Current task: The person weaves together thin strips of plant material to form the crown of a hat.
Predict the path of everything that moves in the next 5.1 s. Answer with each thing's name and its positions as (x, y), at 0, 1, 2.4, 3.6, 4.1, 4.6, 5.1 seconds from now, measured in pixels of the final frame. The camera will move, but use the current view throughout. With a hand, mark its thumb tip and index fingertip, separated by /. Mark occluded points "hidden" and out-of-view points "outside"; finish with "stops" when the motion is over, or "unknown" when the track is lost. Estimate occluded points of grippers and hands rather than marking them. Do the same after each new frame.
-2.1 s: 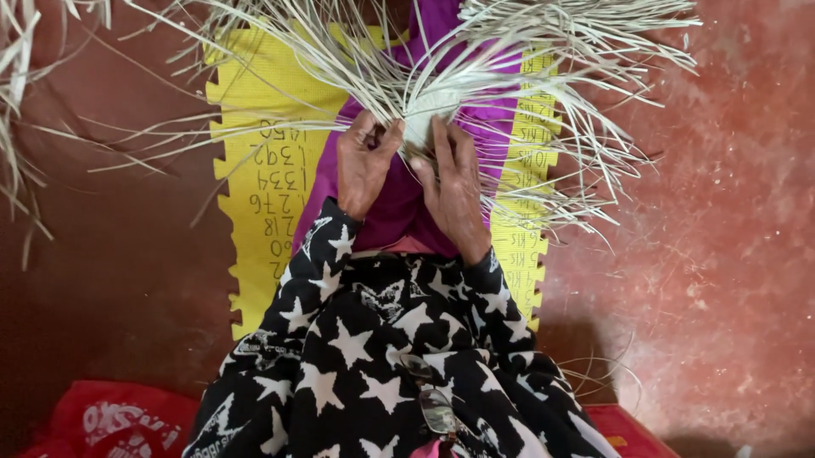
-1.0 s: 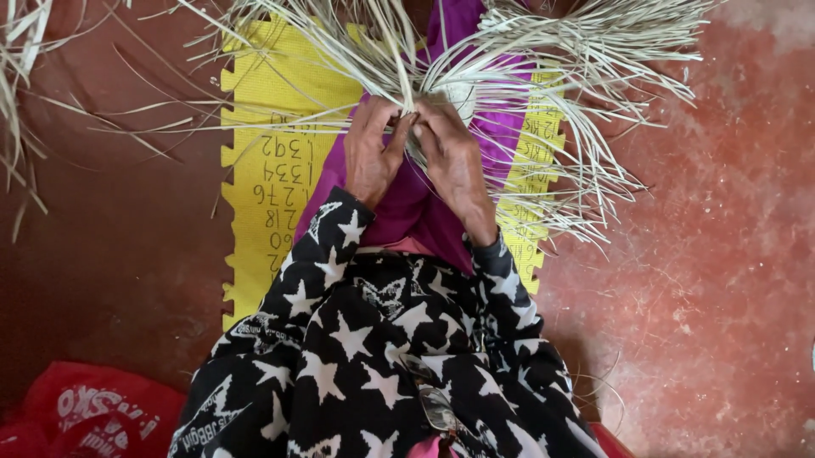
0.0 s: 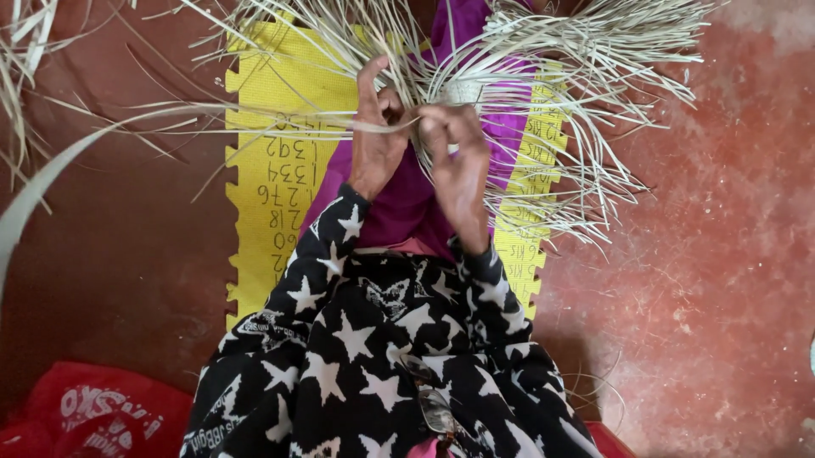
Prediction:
partly woven straw hat crown: (448, 100) (445, 108) (449, 118) (452, 122) (453, 118) (444, 118) (446, 110)
left hand: (426, 107)/(386, 59) (408, 122)/(409, 124) (413, 131)/(416, 134) (415, 135)/(418, 140) (417, 137)/(421, 141) (419, 139)/(410, 142) (426, 137)/(416, 140)
right hand: (427, 126)/(416, 119) (444, 118)/(435, 106) (444, 143)/(425, 151) (420, 151)/(422, 147) (422, 134)/(418, 138) (435, 137)/(436, 121) (427, 129)/(435, 100)

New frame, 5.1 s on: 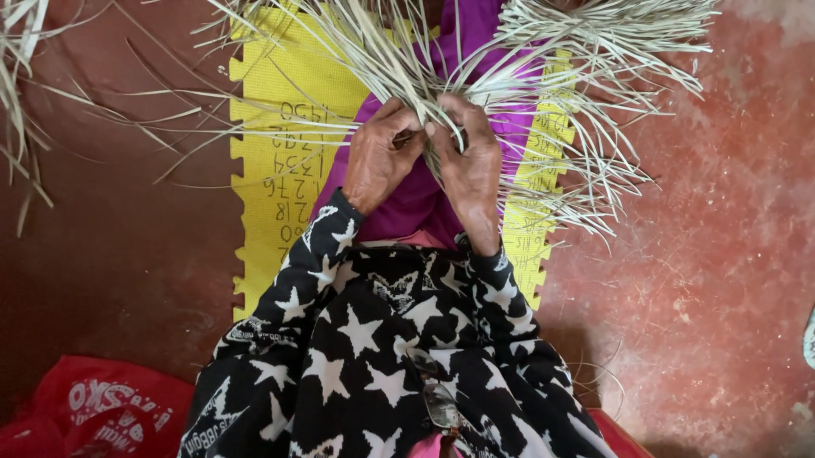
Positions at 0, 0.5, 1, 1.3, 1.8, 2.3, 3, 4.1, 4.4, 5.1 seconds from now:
partly woven straw hat crown: (451, 104) (454, 111) (455, 125) (460, 124) (460, 123) (454, 121) (453, 123) (465, 129) (463, 128) (454, 143)
left hand: (429, 132)/(419, 135) (426, 129)/(421, 135) (426, 130)/(418, 137) (421, 133)/(414, 137) (424, 134)/(424, 132) (443, 144)/(438, 142) (436, 143)/(434, 142) (433, 145)/(432, 131) (431, 141)/(436, 129) (438, 138)/(437, 124)
right hand: (431, 124)/(439, 94) (431, 139)/(430, 140) (457, 174)/(458, 167) (431, 154)/(427, 147) (430, 159)/(427, 154) (445, 125)/(441, 117) (431, 146)/(430, 128) (428, 159)/(430, 151) (428, 163)/(429, 156) (461, 131)/(466, 133)

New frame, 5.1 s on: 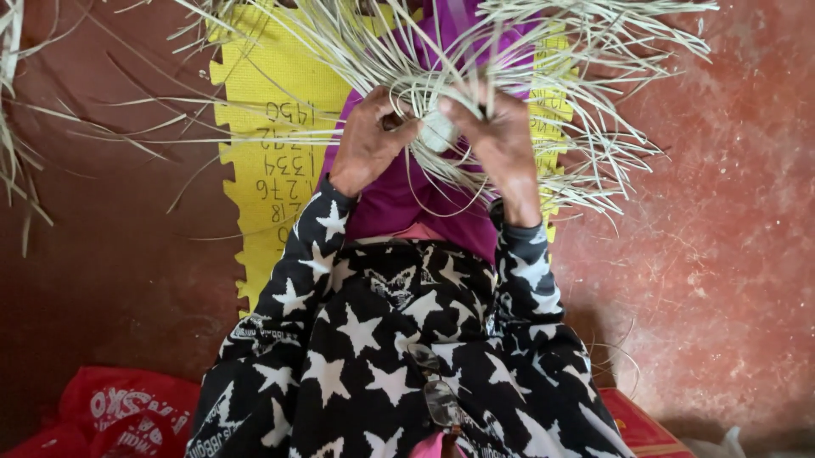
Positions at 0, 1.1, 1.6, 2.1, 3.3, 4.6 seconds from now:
left hand: (421, 117)/(419, 102) (414, 117)/(421, 113) (420, 119)/(424, 96) (413, 113)/(415, 120) (425, 126)/(409, 131) (428, 115)/(430, 113)
right hand: (443, 107)/(449, 109) (453, 133)/(452, 115) (414, 109)/(411, 99) (432, 150)/(418, 150) (449, 179)/(438, 130) (459, 150)/(449, 112)

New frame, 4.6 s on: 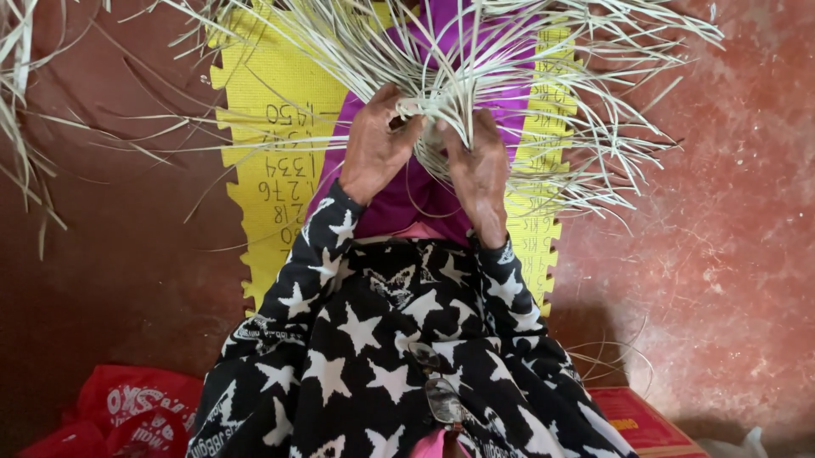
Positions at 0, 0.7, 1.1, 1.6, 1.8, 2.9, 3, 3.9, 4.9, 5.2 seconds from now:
partly woven straw hat crown: (439, 112) (452, 117) (448, 118) (442, 117) (448, 111) (445, 111) (439, 103) (424, 116) (411, 104) (420, 108)
left hand: (425, 115)/(428, 112) (436, 116)/(422, 118) (420, 97)/(411, 109) unknown
right hand: (455, 149)/(446, 111) (412, 195)/(457, 152) (436, 166)/(443, 138) (431, 180)/(437, 145) (398, 182)/(441, 140) (437, 180)/(439, 144) (456, 190)/(459, 146) (405, 182)/(401, 145) (409, 162)/(384, 130) (406, 168)/(392, 136)

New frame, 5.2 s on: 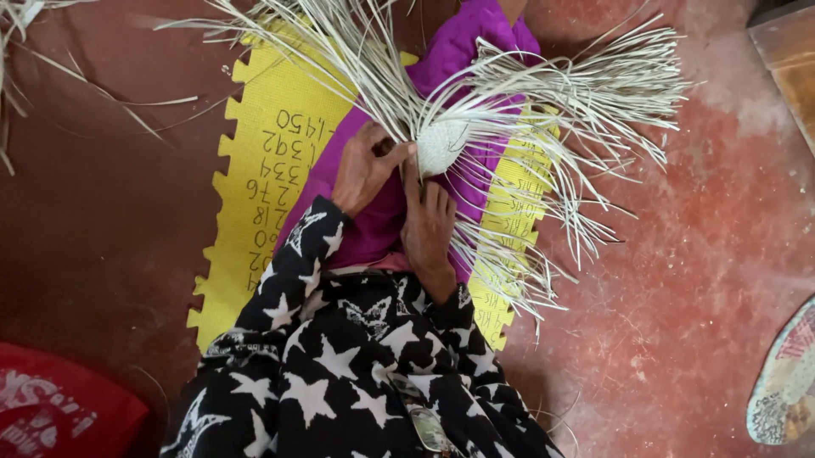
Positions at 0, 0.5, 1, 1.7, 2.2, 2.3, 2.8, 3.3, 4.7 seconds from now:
partly woven straw hat crown: (441, 145) (444, 142) (443, 143) (447, 136) (442, 134) (449, 131) (445, 138) (439, 139) (433, 132)
left hand: (416, 146)/(399, 142) (421, 136)/(377, 120) (427, 136)/(407, 128) (422, 138)/(412, 127) (428, 125)/(423, 120) (410, 127)/(411, 121) (419, 190)/(415, 180) (413, 139)/(412, 143) (408, 147)/(402, 147)
right hand: (414, 194)/(410, 162) (401, 199)/(439, 168) (405, 197)/(427, 164) (434, 168)/(432, 138) (424, 138)/(428, 133) (406, 148)/(410, 143) (439, 137)/(434, 131) (429, 143)/(418, 133) (411, 139)/(402, 128)

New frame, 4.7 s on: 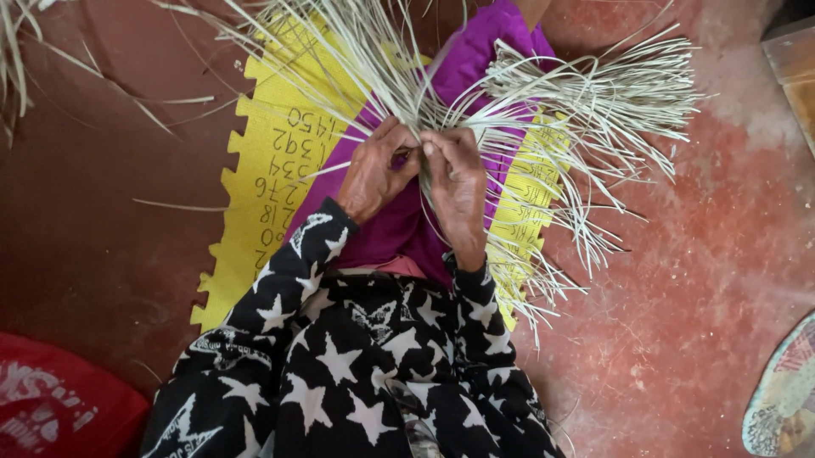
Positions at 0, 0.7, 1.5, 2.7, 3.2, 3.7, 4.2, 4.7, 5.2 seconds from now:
partly woven straw hat crown: (448, 137) (453, 149) (452, 157) (450, 154) (449, 151) (455, 161) (464, 167) stops
left hand: (421, 151)/(415, 151) (420, 158)/(418, 150) (423, 161)/(423, 159) (434, 166)/(424, 164) (428, 165)/(424, 166) (426, 171)/(419, 169) (435, 164)/(426, 163) (427, 170)/(426, 166) (444, 183)/(441, 177)
right hand: (426, 144)/(417, 132) (446, 178)/(433, 186) (423, 177)/(424, 169) (450, 162)/(443, 158) (432, 156)/(432, 137) (461, 175)/(453, 173) (472, 198)/(460, 195) (433, 188)/(431, 182) (447, 168)/(441, 160)

